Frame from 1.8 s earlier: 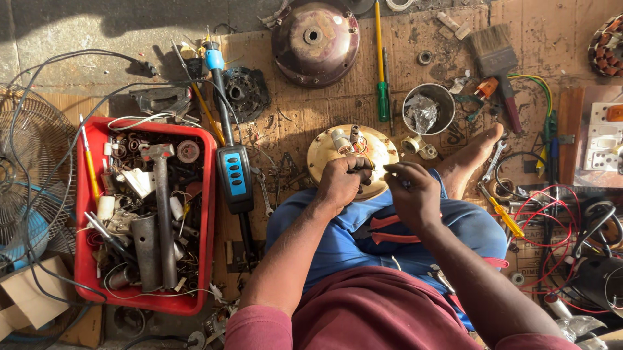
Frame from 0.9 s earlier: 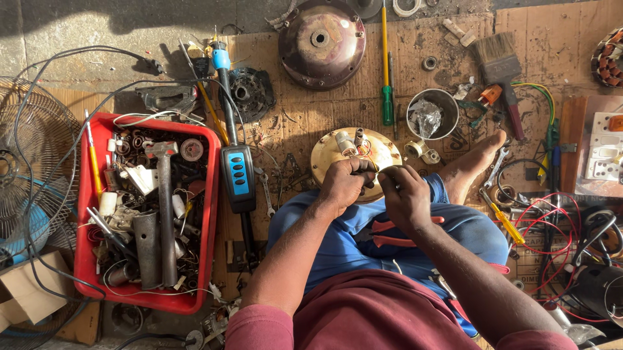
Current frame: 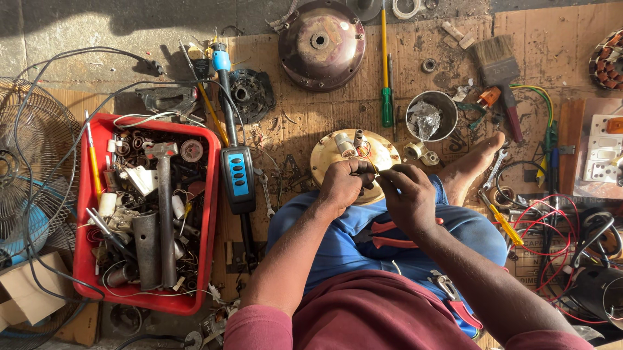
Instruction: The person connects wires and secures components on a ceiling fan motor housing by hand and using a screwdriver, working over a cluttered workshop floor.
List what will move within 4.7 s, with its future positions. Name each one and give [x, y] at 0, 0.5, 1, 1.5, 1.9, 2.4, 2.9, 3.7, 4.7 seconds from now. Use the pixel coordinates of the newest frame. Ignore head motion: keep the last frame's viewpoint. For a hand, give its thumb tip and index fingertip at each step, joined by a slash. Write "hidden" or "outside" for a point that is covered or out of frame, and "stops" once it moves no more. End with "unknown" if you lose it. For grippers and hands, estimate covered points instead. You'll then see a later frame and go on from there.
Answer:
left hand: [374, 177]/[376, 171] [372, 176]/[374, 172] [373, 178]/[375, 175] [372, 175]/[375, 172] [373, 177]/[375, 172] [371, 177]/[373, 172] [358, 170]/[354, 150] [362, 166]/[363, 161] [349, 165]/[347, 158]
right hand: [380, 179]/[383, 174] [389, 176]/[383, 180] [379, 183]/[383, 179] [388, 183]/[390, 174] [381, 179]/[384, 174] [384, 175]/[378, 176] [383, 171]/[385, 169] [376, 163]/[373, 169] [360, 149]/[363, 141]

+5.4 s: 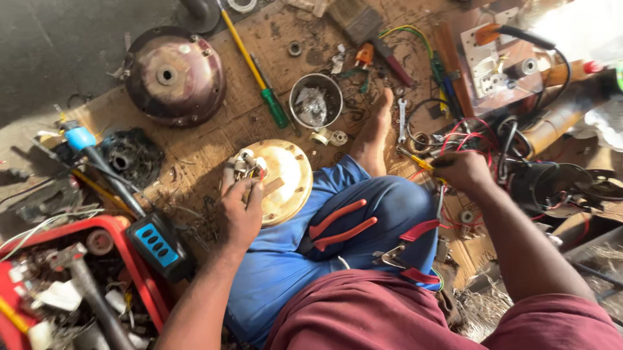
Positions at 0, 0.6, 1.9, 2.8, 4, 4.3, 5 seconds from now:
small yellow-handled screwdriver: [424, 165] [377, 129] [283, 173] [290, 179] [290, 174] [290, 170] [288, 175]
right hand: [434, 168]/[439, 159] [369, 152]/[371, 143] [275, 179]/[280, 189] [300, 181]/[298, 171] [293, 171]/[305, 182] [289, 169]/[296, 162] [292, 162]/[297, 178]

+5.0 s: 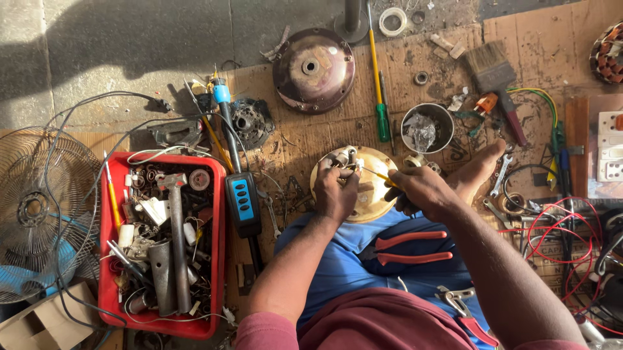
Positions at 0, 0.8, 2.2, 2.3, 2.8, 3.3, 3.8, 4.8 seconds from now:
right hand: [392, 171]/[388, 187] [389, 180]/[391, 180] [385, 186]/[389, 178] [387, 184]/[394, 174] [388, 180]/[391, 187] [386, 180]/[387, 189] [385, 185]/[389, 180] [381, 185]/[387, 180]

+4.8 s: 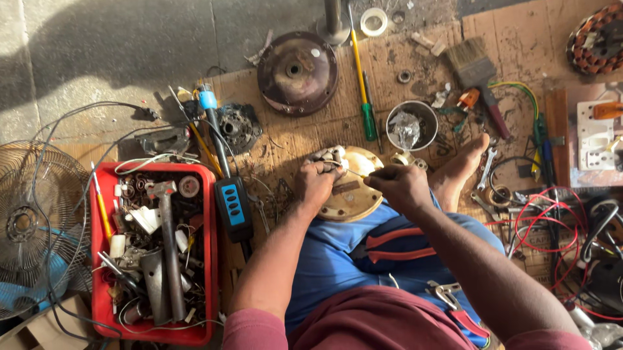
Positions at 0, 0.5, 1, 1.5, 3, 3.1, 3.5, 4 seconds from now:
small yellow-handled screwdriver: [368, 179] [379, 184] [400, 176] [487, 181] [515, 204] stops
left hand: [343, 172]/[336, 170] [343, 170]/[337, 167] [345, 172]/[341, 170] [339, 166]/[333, 160] [349, 160]/[331, 134] [351, 159]/[331, 133] [348, 157]/[332, 132] [312, 152]/[307, 144]
right hand: [368, 180]/[374, 175] [370, 173]/[372, 177] [407, 181]/[405, 176] [496, 185]/[491, 176] [537, 173]/[538, 173] outside/[622, 148] outside [492, 210]/[486, 217]

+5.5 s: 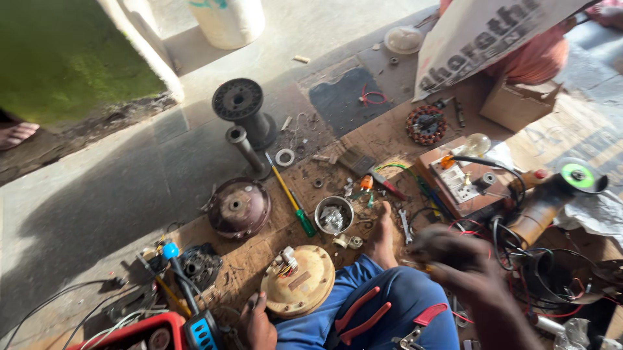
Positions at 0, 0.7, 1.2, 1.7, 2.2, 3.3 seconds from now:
cream ceiling fan motor housing with wires: [298, 281] [293, 279] [289, 278] [290, 273] [291, 270] [294, 283]
left hand: [265, 305]/[265, 293] [255, 291]/[256, 287] [254, 285]/[255, 282] [256, 280]/[256, 279] [253, 280]/[254, 278] [259, 299]/[258, 291]
right hand: [435, 275]/[431, 269] [516, 322]/[453, 312] [519, 139]/[503, 147] [582, 122]/[551, 131] [610, 108]/[574, 121] [620, 63]/[600, 60]

